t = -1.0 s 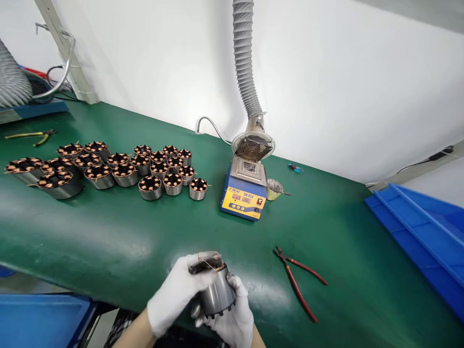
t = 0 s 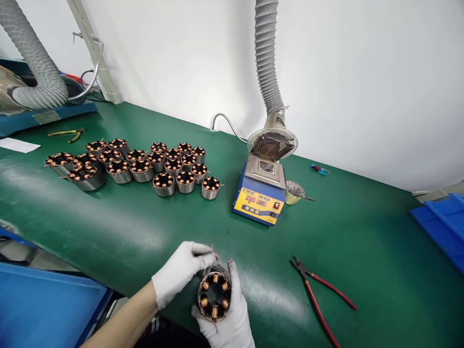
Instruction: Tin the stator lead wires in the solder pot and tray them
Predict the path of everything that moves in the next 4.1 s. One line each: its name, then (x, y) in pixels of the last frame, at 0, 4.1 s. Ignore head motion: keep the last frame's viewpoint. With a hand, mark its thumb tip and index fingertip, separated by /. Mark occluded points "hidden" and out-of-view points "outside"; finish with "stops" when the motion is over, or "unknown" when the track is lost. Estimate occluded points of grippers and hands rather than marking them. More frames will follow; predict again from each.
steel stator with copper windings: (215, 294) (278, 207)
left hand: (217, 250)/(212, 262) (245, 238)/(249, 218)
right hand: (196, 306)/(232, 260) (278, 212)/(280, 199)

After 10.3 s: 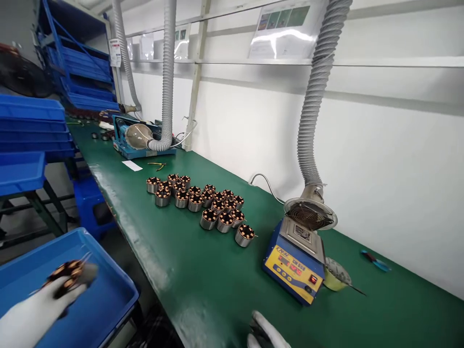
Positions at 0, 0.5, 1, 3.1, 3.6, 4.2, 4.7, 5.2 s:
steel stator with copper windings: (208, 219) (208, 219) (209, 247) outside outside outside outside outside

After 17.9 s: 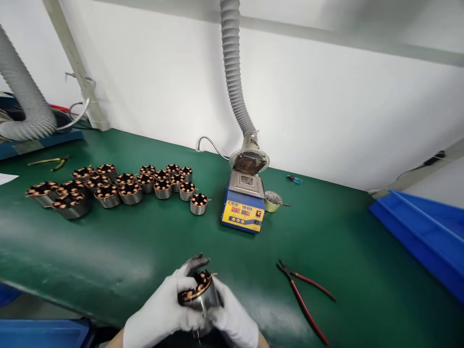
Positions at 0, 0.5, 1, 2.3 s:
steel stator with copper windings: (200, 299) (208, 305) (215, 297) (206, 302)
left hand: (203, 311)/(201, 302) (205, 286)/(208, 278) (209, 341)/(214, 262) (182, 258)/(182, 260)
right hand: (213, 307)/(197, 274) (214, 303)/(199, 280) (227, 278)/(208, 279) (195, 323)/(204, 275)

